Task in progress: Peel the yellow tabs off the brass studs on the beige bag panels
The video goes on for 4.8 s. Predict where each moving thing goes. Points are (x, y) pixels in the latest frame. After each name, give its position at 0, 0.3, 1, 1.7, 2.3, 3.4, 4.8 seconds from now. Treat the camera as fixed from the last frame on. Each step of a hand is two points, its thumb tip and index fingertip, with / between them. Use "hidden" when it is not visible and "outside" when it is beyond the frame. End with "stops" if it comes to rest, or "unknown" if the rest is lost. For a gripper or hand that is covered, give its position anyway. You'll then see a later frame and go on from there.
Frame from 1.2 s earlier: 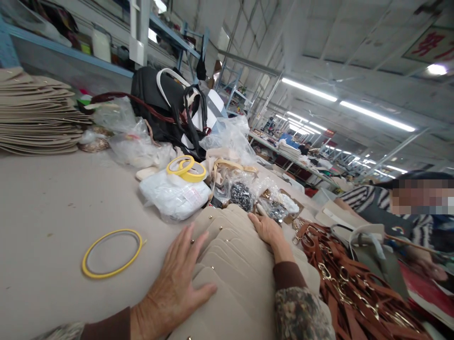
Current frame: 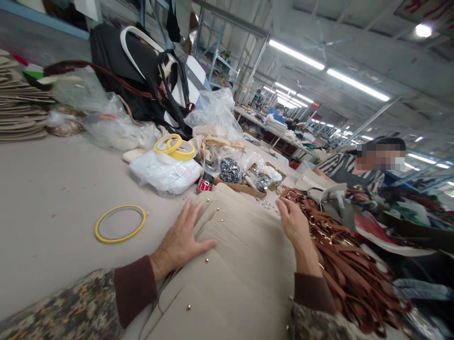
fanned stack of studded beige bag panels: (231, 269) (235, 293) (229, 307) (232, 286) (233, 274) outside outside
left hand: (210, 240)/(201, 205) (214, 239)/(204, 207) (215, 243)/(209, 207) (209, 233)/(200, 202) (207, 228)/(200, 200) (192, 257)/(191, 220) outside

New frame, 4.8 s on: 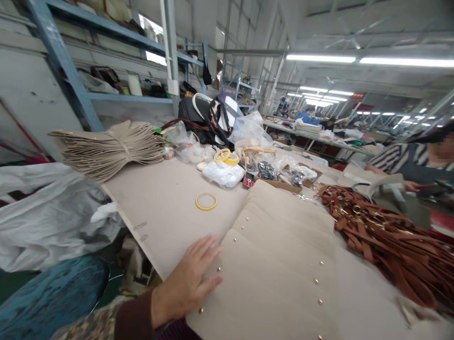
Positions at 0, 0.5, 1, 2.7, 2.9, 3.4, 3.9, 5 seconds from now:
thin yellow tape roll: (206, 201) (213, 196) outside (291, 321) (301, 331) (277, 323) (276, 322) (281, 324)
left hand: (218, 272)/(224, 246) (215, 203)/(213, 208) outside outside outside outside outside outside/(317, 337)

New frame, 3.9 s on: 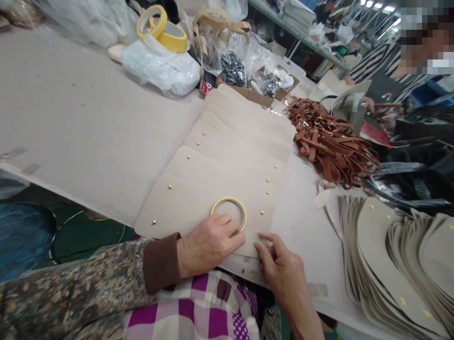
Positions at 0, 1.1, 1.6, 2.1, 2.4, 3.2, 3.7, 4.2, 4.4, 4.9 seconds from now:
thin yellow tape roll: (228, 216) (230, 222) (234, 219) (239, 217) (226, 209) (225, 206) (225, 207) (221, 211) (222, 217) (228, 221)
left hand: (239, 242)/(236, 242) (242, 239)/(258, 222) unknown

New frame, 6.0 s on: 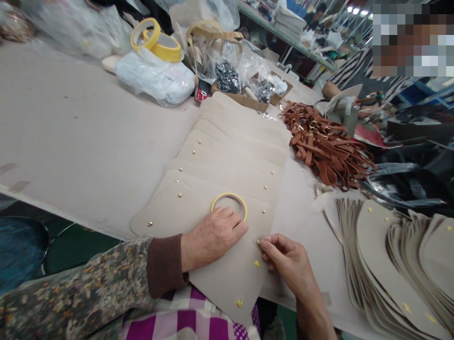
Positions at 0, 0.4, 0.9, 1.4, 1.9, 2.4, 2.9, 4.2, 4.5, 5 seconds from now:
thin yellow tape roll: (229, 211) (230, 211) (230, 210) (225, 193) (229, 208) (233, 215) (232, 207) (234, 204) (234, 211) (234, 213)
left hand: (239, 232)/(238, 233) (240, 232)/(238, 235) (240, 231)/(239, 234) (240, 208)/(238, 211) (246, 230)/(254, 210) (251, 236)/(245, 241) (241, 230)/(239, 232) (243, 226)/(249, 226) (248, 228)/(260, 210) (247, 231)/(246, 237)
right hand: (260, 240)/(262, 247) (259, 242)/(257, 248) (262, 247)/(259, 248) (258, 242)/(257, 262) (254, 229)/(246, 221) (255, 237)/(251, 239) (265, 225)/(261, 228) (257, 236)/(255, 240) (262, 233)/(259, 223) (258, 237)/(252, 234)

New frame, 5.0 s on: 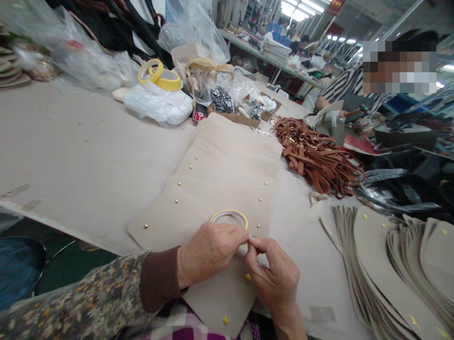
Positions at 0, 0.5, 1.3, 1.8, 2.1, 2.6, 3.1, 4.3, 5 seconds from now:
thin yellow tape roll: (229, 224) (227, 212) (225, 214) (219, 207) (228, 206) (229, 212) (235, 211) (228, 208) (231, 210)
left hand: (241, 241)/(241, 247) (238, 232)/(236, 234) (239, 230)/(237, 233) (236, 222)/(232, 227) (236, 221)/(246, 220) (241, 232)/(251, 222) (247, 227)/(244, 234) (237, 226)/(236, 230) (245, 226)/(256, 208)
right hand: (253, 247)/(247, 245) (263, 227)/(261, 231) (262, 227)/(259, 228) (255, 229)/(252, 233) (258, 233)/(257, 229) (253, 233)/(246, 233) (266, 221)/(266, 225) (260, 217)/(258, 218) (257, 229)/(257, 231)

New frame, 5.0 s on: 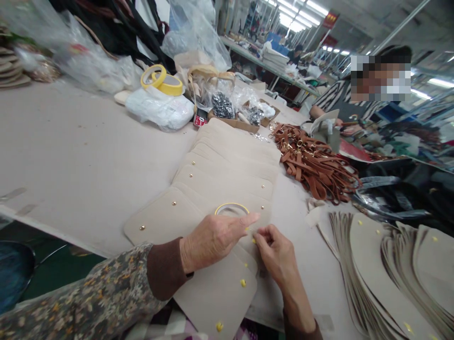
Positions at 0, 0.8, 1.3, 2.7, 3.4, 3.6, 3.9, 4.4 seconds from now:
thin yellow tape roll: (232, 216) (236, 227) (232, 213) (235, 212) (238, 222) (237, 222) (238, 212) (233, 211)
left hand: (245, 233)/(256, 215) (253, 242)/(250, 249) (241, 229)/(241, 232) (244, 227)/(250, 228) (247, 239)/(251, 240) (250, 234)/(248, 240) (250, 228)/(247, 234) (244, 229)/(242, 232)
right hand: (257, 235)/(256, 237) (259, 243)/(256, 245) (265, 230)/(264, 234) (254, 240)/(255, 253) (260, 244)/(252, 243) (259, 240)/(255, 239) (267, 223)/(265, 227) (260, 218)/(260, 220)

